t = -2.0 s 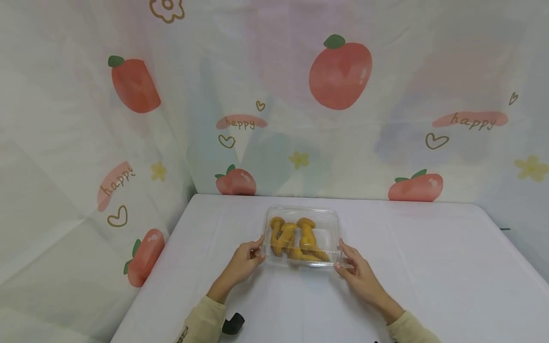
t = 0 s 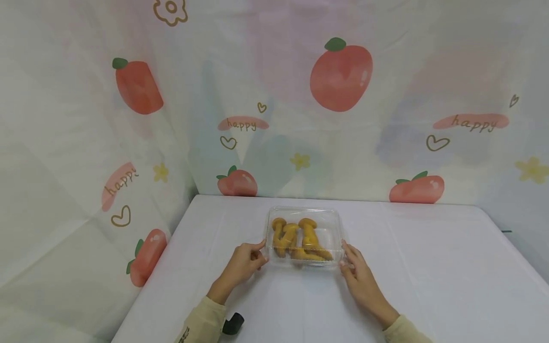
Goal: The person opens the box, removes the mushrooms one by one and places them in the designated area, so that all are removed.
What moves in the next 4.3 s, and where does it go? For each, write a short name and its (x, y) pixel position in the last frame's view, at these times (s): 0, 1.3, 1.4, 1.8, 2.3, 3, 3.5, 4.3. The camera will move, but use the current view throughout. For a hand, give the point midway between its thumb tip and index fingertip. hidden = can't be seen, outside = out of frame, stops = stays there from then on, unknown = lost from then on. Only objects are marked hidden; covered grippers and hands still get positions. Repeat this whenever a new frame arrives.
clear plastic clamshell box: (305, 238) (304, 242) (304, 242) (305, 243) (306, 247) (304, 251) (304, 249) (303, 246)
left hand: (277, 248) (275, 248) (274, 248) (274, 245) (274, 239) (271, 232) (269, 219) (273, 210)
right hand: (350, 250) (353, 250) (353, 250) (354, 248) (356, 245) (358, 238) (359, 227) (354, 214)

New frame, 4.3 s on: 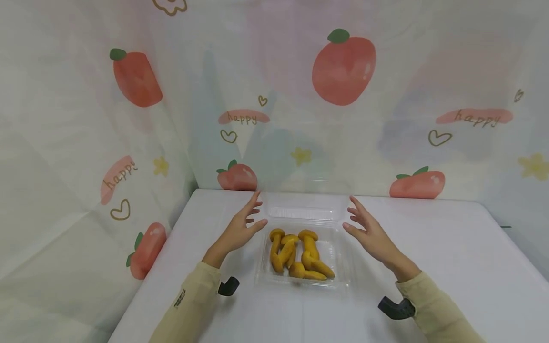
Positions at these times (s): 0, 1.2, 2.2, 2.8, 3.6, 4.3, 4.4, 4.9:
left hand: (274, 205) (278, 195) (278, 207) (273, 210) (276, 225) (276, 244) stops
right hand: (355, 209) (347, 202) (345, 208) (351, 211) (346, 224) (340, 233) (340, 235) (331, 243)

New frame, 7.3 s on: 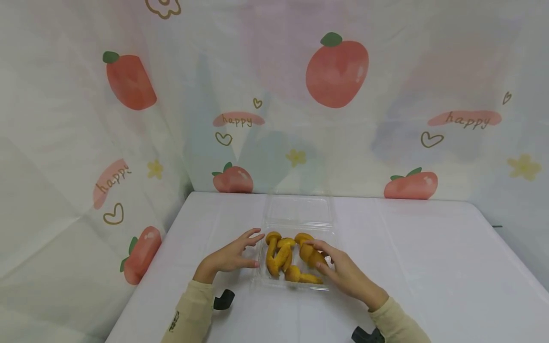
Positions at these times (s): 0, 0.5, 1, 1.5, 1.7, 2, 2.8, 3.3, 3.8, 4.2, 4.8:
yellow mushroom with brownish cap: (313, 256) (325, 247) (335, 240) (343, 236) (349, 233) (352, 232) (357, 238) stops
right hand: (319, 252) (330, 241) (341, 234) (349, 229) (355, 227) (359, 227) (366, 232) (366, 236) (366, 237) (369, 237) (373, 230)

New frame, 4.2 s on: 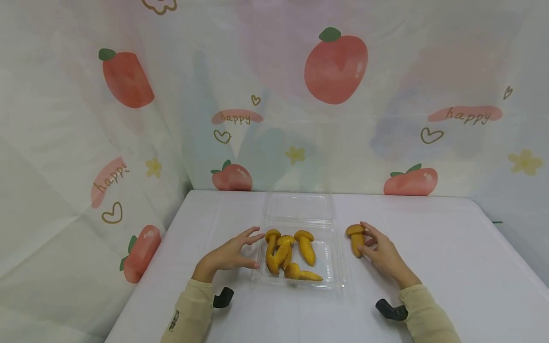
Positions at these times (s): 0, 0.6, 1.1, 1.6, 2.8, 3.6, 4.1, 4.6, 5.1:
yellow mushroom with tapered stem: (301, 273) (301, 273) (301, 273) (301, 273) (301, 273) (301, 272) (305, 268) (313, 255) (325, 243)
right hand: (368, 235) (373, 227) (365, 224) (347, 229) (307, 262) (304, 268) (310, 263) (316, 250) (330, 239)

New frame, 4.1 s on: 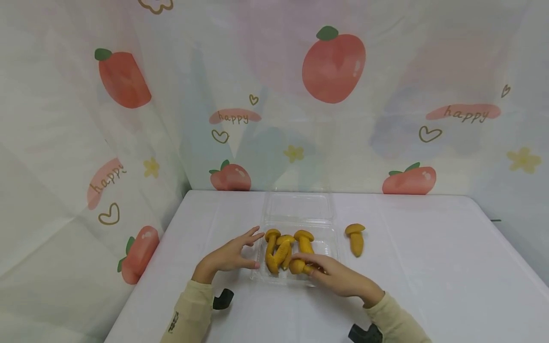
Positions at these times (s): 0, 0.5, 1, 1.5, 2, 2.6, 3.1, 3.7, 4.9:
yellow mushroom with tapered stem: (304, 268) (312, 254) (324, 243) (336, 236) (350, 231) (365, 226) (376, 228) (382, 234) (378, 240)
right hand: (309, 263) (314, 250) (329, 238) (340, 231) (354, 226) (369, 222) (380, 223) (387, 230) (384, 235)

